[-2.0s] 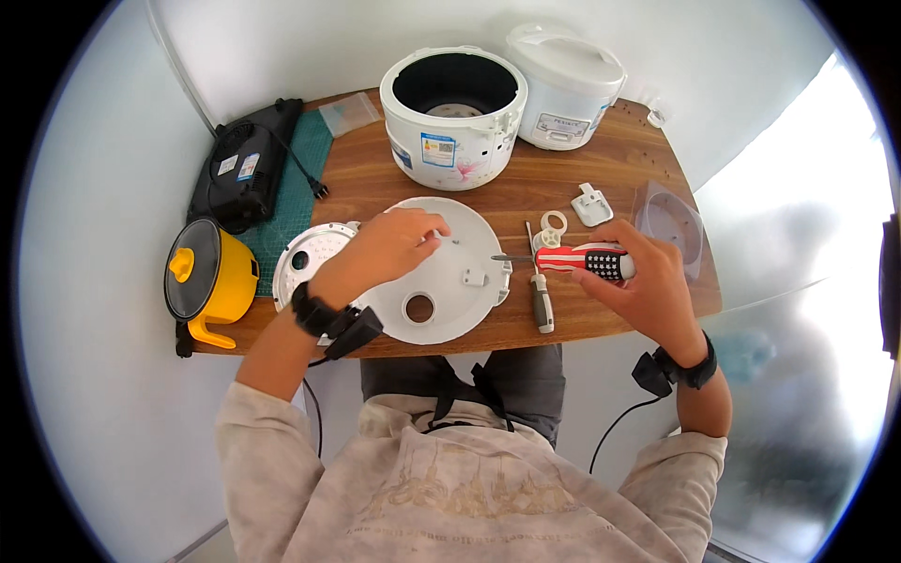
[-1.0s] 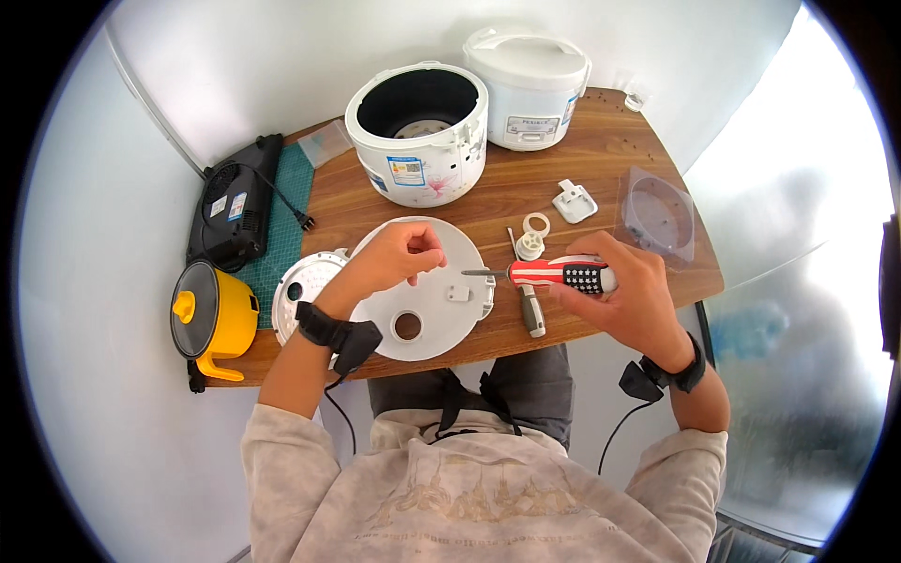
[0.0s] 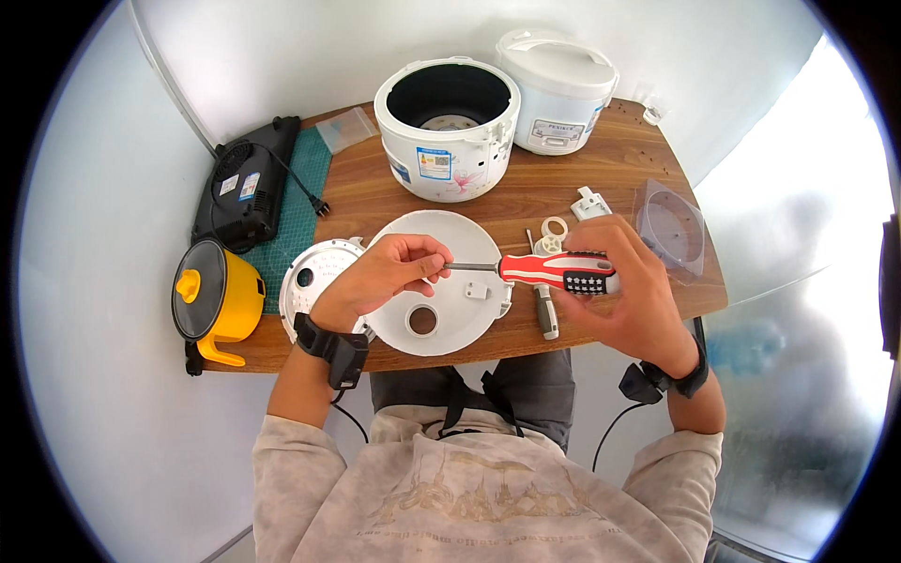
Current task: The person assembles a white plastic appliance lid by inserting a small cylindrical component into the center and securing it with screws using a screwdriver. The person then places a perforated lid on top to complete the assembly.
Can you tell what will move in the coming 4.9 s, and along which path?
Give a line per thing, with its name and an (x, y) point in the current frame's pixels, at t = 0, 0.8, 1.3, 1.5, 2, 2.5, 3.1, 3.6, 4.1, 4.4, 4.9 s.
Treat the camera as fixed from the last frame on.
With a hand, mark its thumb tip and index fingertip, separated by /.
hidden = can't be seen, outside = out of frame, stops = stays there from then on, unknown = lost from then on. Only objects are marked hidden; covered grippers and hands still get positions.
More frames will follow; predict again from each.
red stars-and-stripes screwdriver: (536, 269) (509, 254) (500, 265) (495, 265) (486, 271) (487, 279) (491, 276) (492, 279) (495, 282) (487, 274) (494, 275)
tiny metal screw: (446, 265) (444, 274) (455, 291) (455, 289) (452, 292) (455, 302) (457, 295) (456, 295) hidden hidden hidden
left hand: (444, 257)/(450, 259) (401, 225)/(416, 231) (351, 227)/(360, 229) (349, 232)/(358, 232) (365, 240)/(366, 235) (381, 241)/(386, 247) (385, 249)/(393, 235) (381, 252)/(387, 234) stops
right hand: (562, 290)/(574, 245) (536, 269)/(541, 213) (524, 266)/(522, 223) (515, 268)/(512, 224) (504, 276)/(496, 232) (509, 285)/(495, 250) (525, 284)/(495, 232) (504, 281)/(506, 236) (527, 279)/(522, 244) (504, 271)/(509, 238) (519, 263)/(521, 233)

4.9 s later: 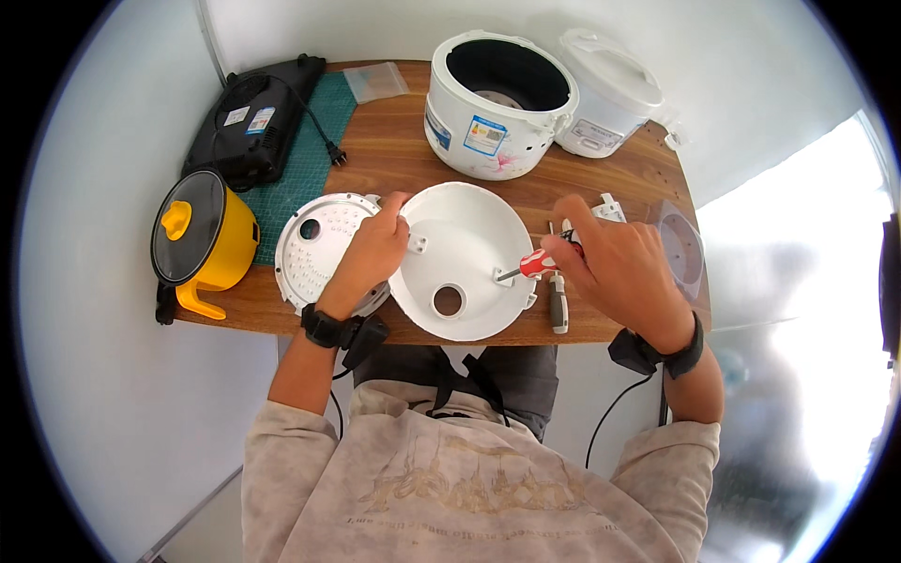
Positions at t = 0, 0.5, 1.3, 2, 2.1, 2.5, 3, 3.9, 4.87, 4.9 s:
red stars-and-stripes screwdriver: (536, 263) (537, 269) (540, 272) (537, 279) (541, 274) (542, 277) (543, 276) (549, 281) (548, 273) (549, 274)
left hand: (402, 218)/(405, 199) (400, 220)/(406, 200) (403, 223)/(407, 201) (402, 223)/(406, 201) (403, 224)/(408, 202) (401, 228)/(403, 205) (401, 227)/(405, 199) (405, 234)/(409, 201) (401, 241)/(403, 205) (401, 242)/(403, 205)
right hand: (564, 256)/(571, 227) (549, 281)/(563, 240) (562, 275)/(586, 243) (548, 305)/(562, 261) (548, 291)/(572, 253) (554, 299)/(572, 256) (560, 289)/(574, 252) (560, 304)/(580, 268) (554, 272)/(576, 260) (554, 269)/(577, 260)

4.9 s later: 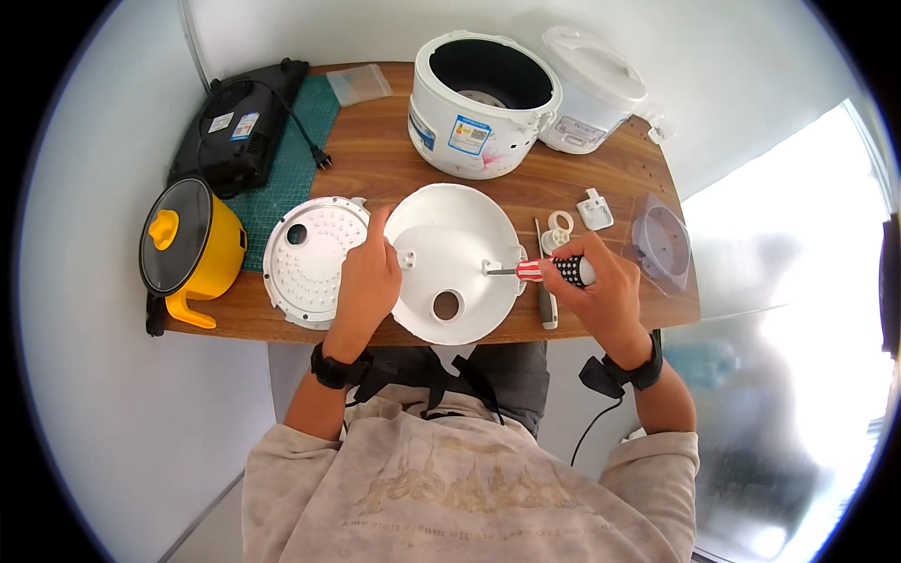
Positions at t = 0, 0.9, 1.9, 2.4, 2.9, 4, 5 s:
red stars-and-stripes screwdriver: (536, 270) (561, 267) (665, 290) (647, 262) (638, 255) (662, 262) (662, 262)
small white cylindrical steam valve: (553, 241) (553, 241) (553, 241) (553, 241) (553, 241) (554, 246) (552, 277)
left hand: (388, 243)/(389, 207) (385, 261)/(382, 218) (386, 253)/(370, 218) (395, 258)/(370, 219) (396, 256)/(372, 216) (393, 260)/(376, 231) (377, 270)/(376, 226)
right hand: (542, 266)/(564, 255) (555, 242)/(571, 251) (651, 305)/(659, 292) (615, 291)/(627, 279) (604, 293)/(616, 276) (556, 254)/(569, 234) (548, 292)/(558, 270)

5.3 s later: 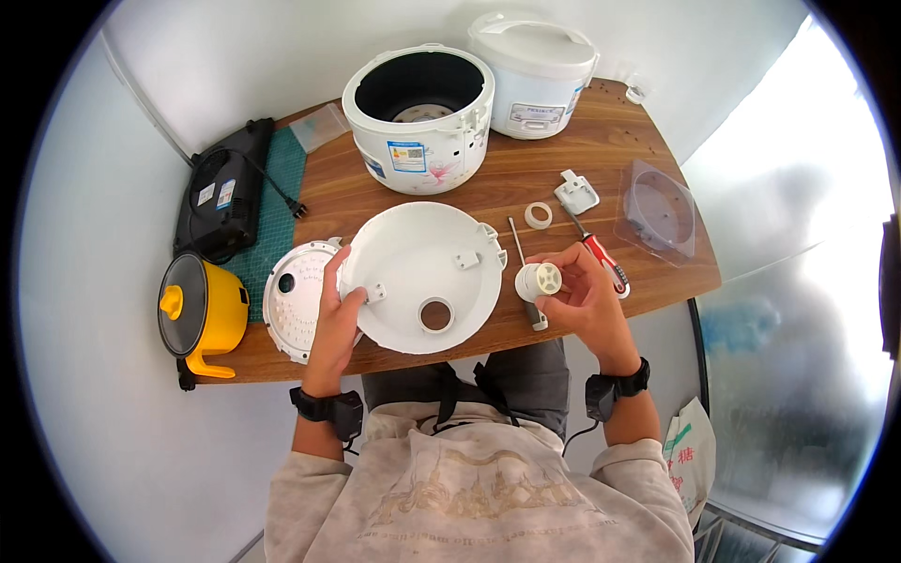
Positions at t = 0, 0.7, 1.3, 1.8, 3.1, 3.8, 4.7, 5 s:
white plastic cooker lid: (421, 277) (425, 269) (430, 261) stops
small white cylindrical steam valve: (539, 281) (523, 296) (482, 324) (473, 325) (470, 328) (470, 334) (473, 331) (474, 321)
left hand: (365, 296)/(352, 246) (367, 277)/(341, 242) (451, 334)/(452, 300) (462, 351)/(462, 289) (458, 348)/(460, 300) (455, 309)/(469, 311) (449, 297)/(470, 324) (467, 321)/(479, 322)
right hand: (537, 301)/(545, 268) (525, 313)/(529, 281) (489, 348)/(486, 303) (484, 344)/(485, 306) (498, 347)/(483, 326) (491, 357)/(484, 332) (491, 350)/(485, 327) (489, 346)/(484, 325)

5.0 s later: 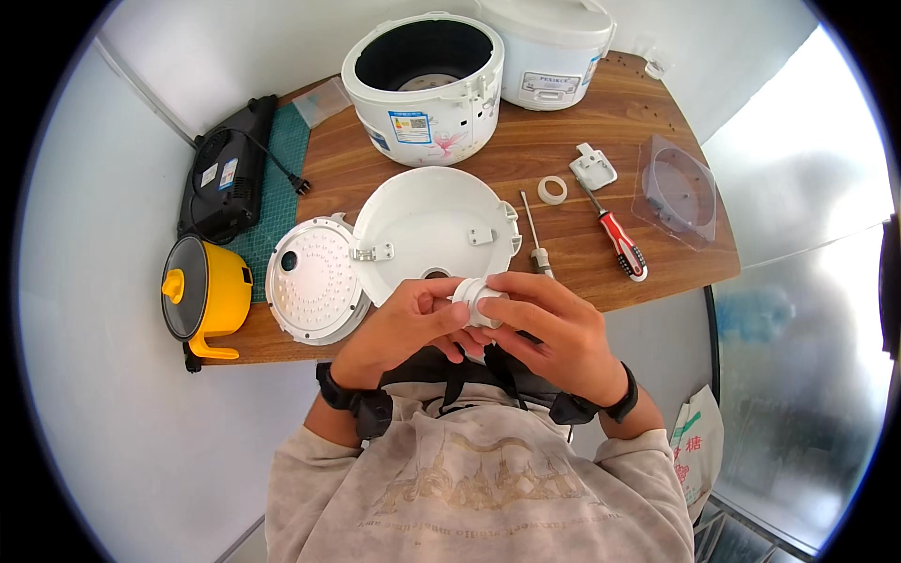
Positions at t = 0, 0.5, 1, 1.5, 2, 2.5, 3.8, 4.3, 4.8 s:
white plastic cooker lid: (434, 238) (434, 238) (434, 238) (434, 238) (434, 238) (433, 246) (436, 236) (442, 240) (455, 223)
small white cylindrical steam valve: (479, 303) (477, 315) (479, 308) (476, 309) (506, 303) (535, 297) (560, 270) (557, 290) (485, 299)
left hand: (469, 304)/(486, 303) (467, 306)/(488, 298) (470, 301)/(483, 299) (468, 314)/(480, 293) (461, 291)/(477, 280) (460, 335)/(471, 276) (411, 313)/(423, 294) (395, 311)/(396, 290) (425, 329)/(421, 269)
right hand: (494, 330)/(488, 308) (490, 341)/(492, 304) (494, 329)/(494, 297) (486, 339)/(488, 298) (499, 331)/(501, 277) (522, 326)/(537, 267) (561, 294)/(567, 241) (569, 307)/(571, 257) (525, 284)/(491, 281)

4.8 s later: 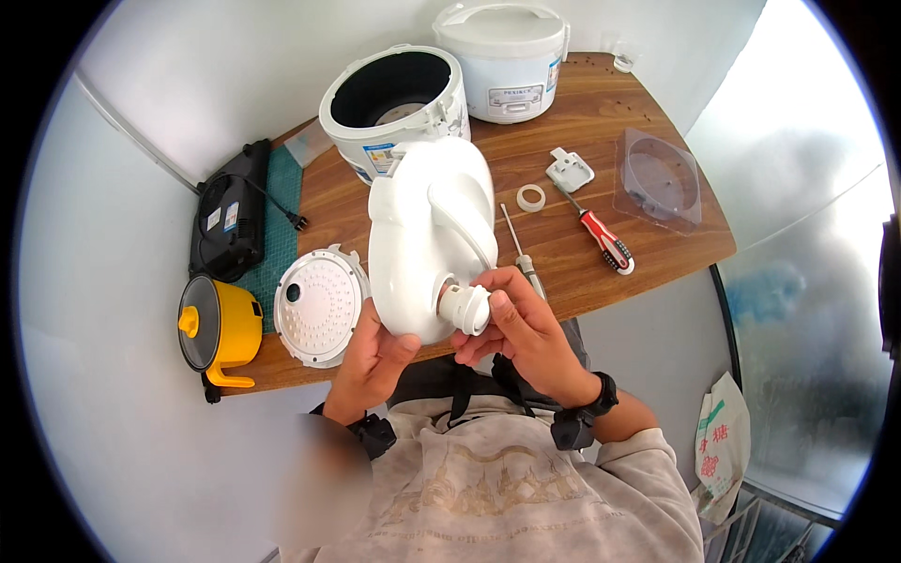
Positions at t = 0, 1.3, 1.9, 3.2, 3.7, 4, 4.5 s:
white plastic cooker lid: (429, 241) (431, 243) (458, 235) (410, 264) (429, 265) stops
small white cylindrical steam valve: (465, 307) hidden (452, 287) (410, 310) (434, 308) (436, 304) (440, 302)
small white sealing ring: (531, 197) (531, 197) (531, 197) (531, 197) (531, 197) (533, 198) (480, 252)
left hand: (412, 340)/(405, 286) (444, 362)/(446, 326) (464, 344)/(475, 320) (375, 326)/(372, 287) (399, 327)/(393, 289) (402, 322)/(397, 284) (408, 318)/(405, 285)
right hand: (500, 289)/(470, 290) (443, 350)/(461, 286) (490, 310)/(473, 275) (450, 328)/(445, 335) (551, 220)/(548, 192) (543, 213)/(532, 178) (486, 274)/(481, 234)

